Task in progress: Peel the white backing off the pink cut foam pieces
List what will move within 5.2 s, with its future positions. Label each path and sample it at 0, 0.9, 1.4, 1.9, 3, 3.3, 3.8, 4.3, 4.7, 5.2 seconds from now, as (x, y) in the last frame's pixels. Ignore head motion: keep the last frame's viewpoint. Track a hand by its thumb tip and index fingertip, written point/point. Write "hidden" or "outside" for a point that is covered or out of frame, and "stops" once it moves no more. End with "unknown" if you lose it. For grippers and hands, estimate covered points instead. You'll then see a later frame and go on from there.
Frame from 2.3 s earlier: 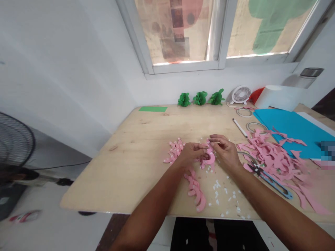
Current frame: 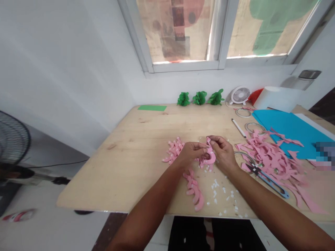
curved pink foam cutout: (210, 153) (210, 152) (210, 153) (210, 153) (209, 156) (210, 156) (210, 156) (210, 156) (210, 157) (206, 146)
left hand: (209, 151)/(209, 150) (210, 151)/(209, 150) (210, 151)/(209, 150) (210, 151)/(209, 151) (209, 153)/(208, 153) (209, 154)/(209, 153) (209, 154)/(209, 153) (208, 154)/(209, 154) (208, 154)/(208, 153) (206, 146)/(205, 144)
right hand: (211, 142)/(209, 139) (211, 142)/(210, 140) (211, 143)/(210, 140) (211, 142)/(211, 139) (210, 142)/(212, 135) (211, 143)/(213, 134) (212, 143)/(214, 133) (209, 143)/(207, 142) (210, 143)/(209, 142) (211, 141)/(205, 141)

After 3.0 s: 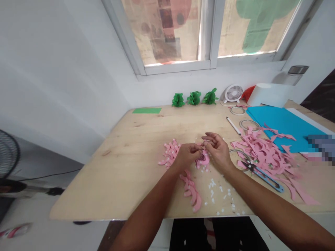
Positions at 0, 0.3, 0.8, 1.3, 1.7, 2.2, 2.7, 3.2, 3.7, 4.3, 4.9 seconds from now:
curved pink foam cutout: (205, 155) (205, 156) (205, 156) (205, 156) (205, 157) (201, 147) (199, 144) stops
left hand: (204, 153)/(204, 153) (205, 154)/(205, 153) (204, 154)/(205, 153) (203, 154)/(204, 154) (204, 154)/(203, 153) (200, 146)/(200, 144) (198, 144)/(198, 141) (197, 145)/(198, 142) (197, 144)/(196, 140) (199, 147)/(198, 142) (199, 149)/(201, 143)
right hand: (204, 142)/(206, 134) (205, 143)/(207, 134) (206, 143)/(208, 132) (204, 143)/(202, 142) (205, 143)/(203, 142) (205, 141)/(199, 141) (203, 143)/(199, 149) (202, 144)/(200, 151) (201, 146)/(196, 144) (202, 145)/(197, 148) (201, 151)/(205, 156)

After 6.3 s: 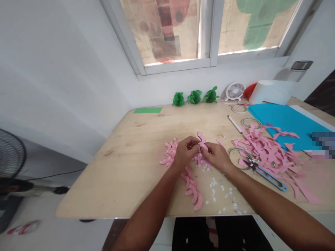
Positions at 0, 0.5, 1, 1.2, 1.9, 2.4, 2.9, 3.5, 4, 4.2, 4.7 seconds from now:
curved pink foam cutout: (202, 142) (202, 142) (201, 142) (199, 144) (199, 144) (200, 146) (200, 147) stops
right hand: (202, 150)/(205, 155) (204, 150)/(206, 155) (201, 150)/(205, 155) (202, 146)/(203, 154) (202, 144)/(205, 153) (202, 146)/(203, 150) (202, 146)/(201, 148) (201, 146)/(202, 151) stops

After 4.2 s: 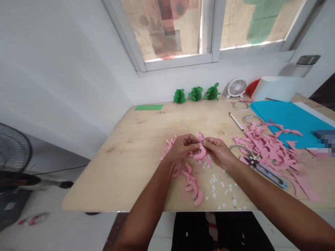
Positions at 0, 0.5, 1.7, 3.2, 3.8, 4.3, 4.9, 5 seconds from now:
curved pink foam cutout: (202, 146) (202, 145) (206, 140) (206, 138) stops
left hand: (200, 146)/(198, 143) (201, 145)/(198, 142) (203, 145)/(204, 145) (202, 144)/(204, 145) (200, 143)/(201, 143) (206, 150)/(205, 142) (204, 147)/(206, 143) (204, 146)/(206, 143)
right hand: (202, 142)/(203, 147) (202, 144)/(204, 148) (205, 140)/(208, 146) (205, 139)/(207, 146) (206, 138)/(209, 145) (210, 136)/(210, 140) stops

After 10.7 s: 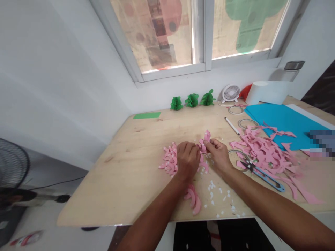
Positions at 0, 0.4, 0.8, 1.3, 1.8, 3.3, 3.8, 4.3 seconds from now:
left hand: (198, 149)/(200, 152) (199, 150)/(199, 154) (198, 149)/(199, 152) (197, 151)/(199, 153) (197, 151)/(197, 150) (196, 151)/(194, 154) stops

